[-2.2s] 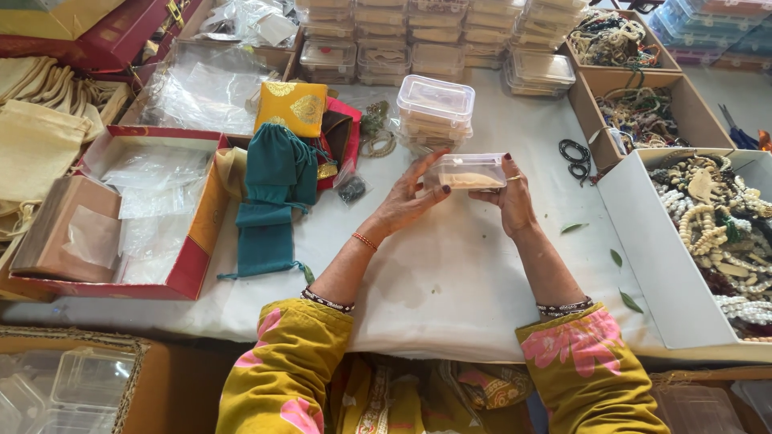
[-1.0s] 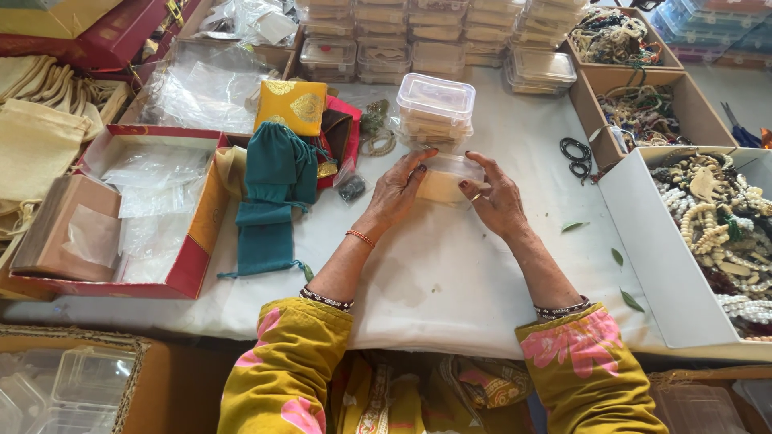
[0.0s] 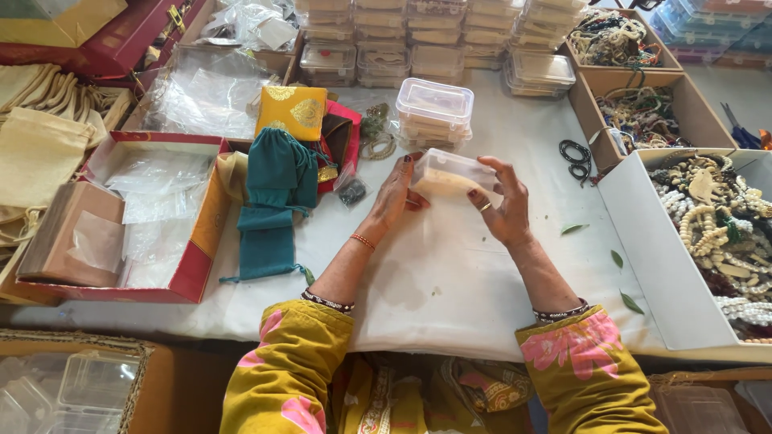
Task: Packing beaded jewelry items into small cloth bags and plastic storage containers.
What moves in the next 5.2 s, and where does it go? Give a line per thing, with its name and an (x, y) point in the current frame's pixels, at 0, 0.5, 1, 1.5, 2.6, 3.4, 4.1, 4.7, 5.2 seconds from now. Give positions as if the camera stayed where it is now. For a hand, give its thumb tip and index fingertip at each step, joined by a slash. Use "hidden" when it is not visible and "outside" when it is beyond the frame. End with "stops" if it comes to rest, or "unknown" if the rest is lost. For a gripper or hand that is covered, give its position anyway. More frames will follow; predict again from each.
clear plastic container with beige pouches: (456, 178) (440, 182) (438, 185) (434, 193) (493, 74) (489, 58) (483, 39) stops
clear plastic container with lilac-rimmed lid: (434, 106) (434, 106) (434, 106) (434, 106) (434, 106) (434, 106) (434, 106) (355, 18) (322, 7)
left hand: (407, 158)/(418, 153) (400, 155)/(421, 159) (415, 187)/(421, 167) (412, 188)/(416, 156) (427, 196)/(434, 181) (430, 195)/(434, 190) (430, 192)/(434, 187) (436, 194)/(439, 188) (436, 195)/(439, 190)
right hand: (467, 189)/(482, 159) (454, 196)/(466, 165) (461, 186)/(464, 159) (461, 206)/(455, 175) (509, 74)/(526, 61) (487, 84)/(495, 64) (469, 74)/(470, 42) (368, 41)/(365, 1) (349, 58)/(354, 30)

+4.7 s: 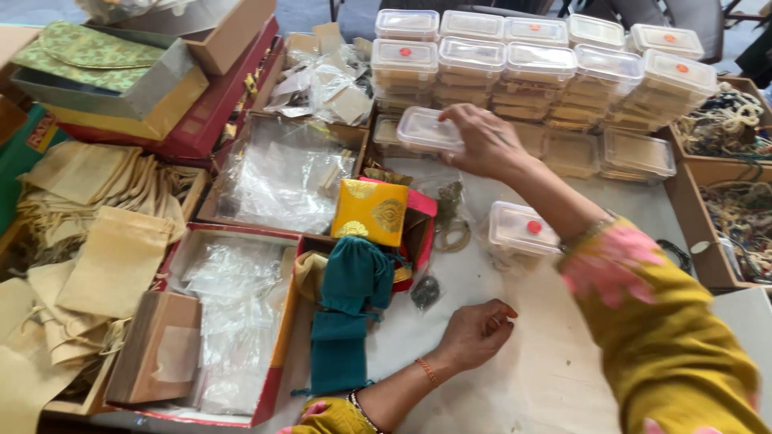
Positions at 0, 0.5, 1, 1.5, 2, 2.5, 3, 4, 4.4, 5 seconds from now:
clear plastic container with lilac-rimmed lid: (431, 131) (398, 121) stops
clear plastic container with red sticker: (525, 231) (525, 231) (501, 180) (452, 126) (459, 124) stops
clear plastic container with red sticker: hidden hidden (514, 230) (514, 230) (516, 212) (510, 128) (518, 127) stops
clear plastic container with red sticker: hidden hidden hidden hidden (506, 240) (506, 240) (508, 233) (567, 142) (578, 135) (578, 135)
clear plastic container with plain lid: hidden hidden hidden hidden hidden hidden hidden (502, 235) (502, 235) (512, 219)
right hand: (444, 157)/(443, 117) (423, 173)/(427, 138) (510, 206)/(500, 151) (454, 150)/(450, 121) (516, 242)/(506, 191) (505, 147)/(501, 123) (518, 268)/(526, 218) (568, 162)/(571, 125) (547, 166)/(554, 141) (515, 252)/(522, 208)

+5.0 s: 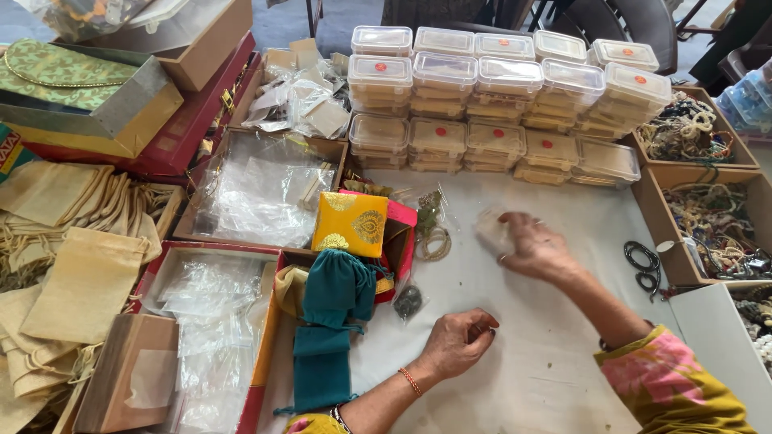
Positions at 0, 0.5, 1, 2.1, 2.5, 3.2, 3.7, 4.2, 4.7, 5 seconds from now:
clear plastic container with plain lid: (496, 233) (481, 136) (381, 128) (391, 129) stops
cream bead necklace with pendant: hidden hidden hidden hidden hidden (722, 211) (673, 274) (561, 351) stops
bunch of white, red and blue bead strings: hidden hidden hidden hidden hidden hidden hidden hidden (701, 212) (750, 204)
left hand: (490, 334)/(493, 328) (493, 334)/(495, 326) (492, 334)/(494, 327) (489, 331)/(493, 325) (520, 313)/(520, 307) (577, 292)/(584, 288) (576, 266)/(581, 259) (583, 277)/(586, 278) stops
right hand: (500, 265)/(505, 220) (495, 172)/(488, 124) (402, 142)/(385, 125) (672, 227)/(695, 211) (672, 223)/(696, 215) (750, 188)/(744, 188) (748, 221)/(731, 212) (663, 229)/(699, 197) (698, 210)/(710, 203) outside

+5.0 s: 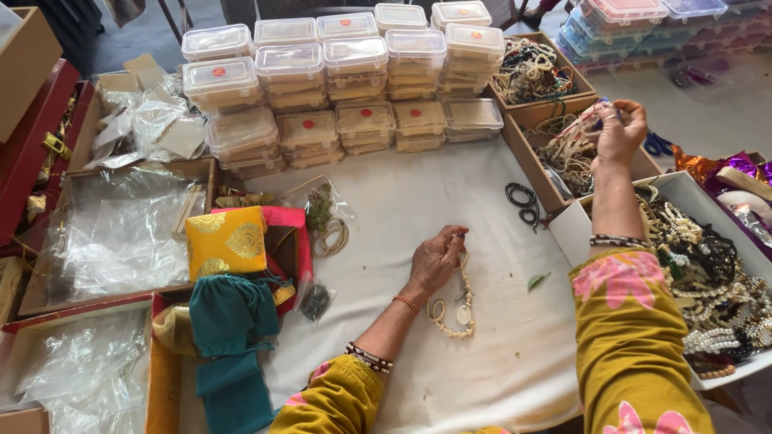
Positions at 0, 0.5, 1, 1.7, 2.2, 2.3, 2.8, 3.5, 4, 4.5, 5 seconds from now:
bunch of white, red and blue bead strings: (579, 135) (631, 114) (539, 210) (519, 235) (519, 235) (519, 235) (519, 235) (519, 235) (519, 235) hidden hidden
bunch of multicolored bead necklaces: hidden hidden hidden (575, 172) (595, 155) (599, 153) (610, 125) (612, 182) (536, 260) (544, 248) (544, 248)
right hand: (602, 108)/(614, 102) (715, 66)/(736, 53) (589, 183)/(583, 164) (571, 192)/(564, 162) (604, 144)/(610, 135) (613, 135)/(619, 127) (645, 101)/(658, 86) (658, 153)/(665, 138) (515, 242)/(514, 237) (465, 258)/(475, 259) (467, 254)/(480, 262)

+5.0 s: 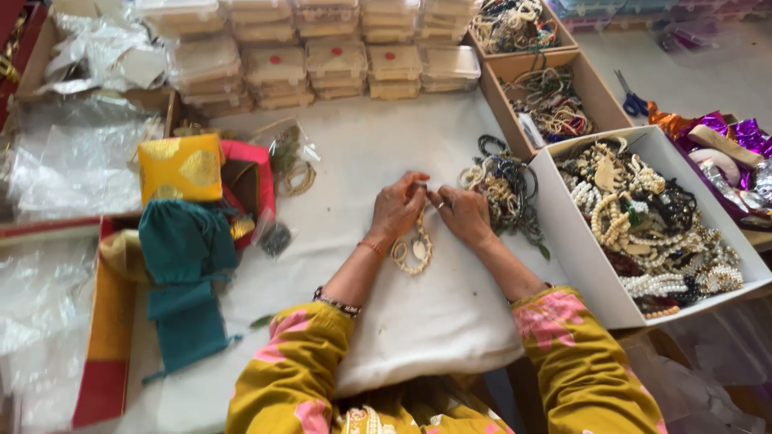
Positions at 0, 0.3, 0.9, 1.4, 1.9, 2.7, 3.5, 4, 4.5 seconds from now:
cream bead necklace with pendant: (414, 247) (416, 236) (419, 232) (421, 238) (419, 238) (420, 239) (412, 244) stops
strand of small beige beads: (296, 178) (296, 178) (296, 178) (296, 178) (296, 178) (391, 216) stops
yellow box with gold pattern: (181, 169) (181, 169) (181, 169) (181, 169) (181, 169) (181, 169) (168, 164) (166, 173) (166, 173)
left hand: (422, 187)/(426, 178) (418, 195)/(414, 190) (409, 226)/(405, 216) (404, 219)/(401, 208) (396, 220)/(391, 201) (406, 243)/(407, 219) (247, 198)/(212, 164) (332, 175)/(309, 141) (339, 181)/(329, 160)
right hand: (430, 194)/(443, 203) (435, 179)/(446, 191) (444, 174)/(452, 185) (433, 189)/(440, 187) (430, 192)/(435, 190) stops

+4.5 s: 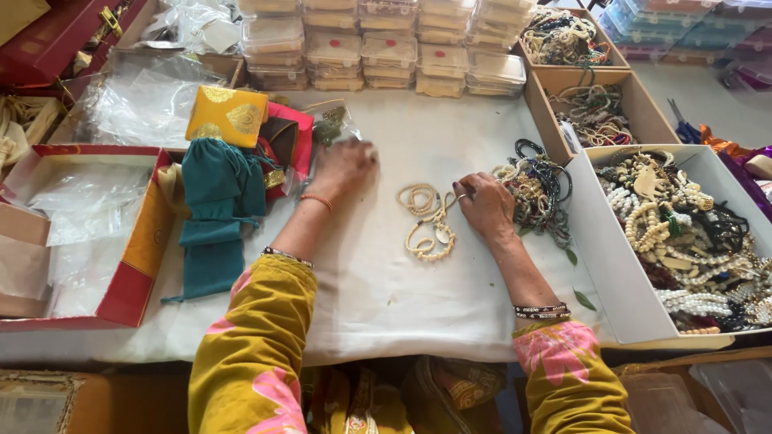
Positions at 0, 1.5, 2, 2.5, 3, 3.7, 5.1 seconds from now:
cream bead necklace with pendant: (432, 235) (430, 245) (429, 247) (431, 248) (437, 251) (433, 237) (431, 234)
strand of small beige beads: (419, 199) (419, 199) (419, 199) (419, 199) (413, 204) (406, 211) (408, 178)
small clear bag of green beads: (332, 124) (342, 96) (286, 59) (276, 83) stops
left hand: (373, 163)/(367, 144) (330, 85)/(335, 84) (269, 33)/(276, 39) (241, 50)/(252, 31) (457, 232)/(458, 197) (396, 207)/(384, 185) (359, 152)/(370, 167)
right hand: (457, 187)/(461, 185) (453, 192)/(457, 191) (454, 192)/(456, 190) (453, 191)/(455, 191) (458, 188)/(462, 189) (459, 185)/(464, 186) (469, 163)/(462, 166)

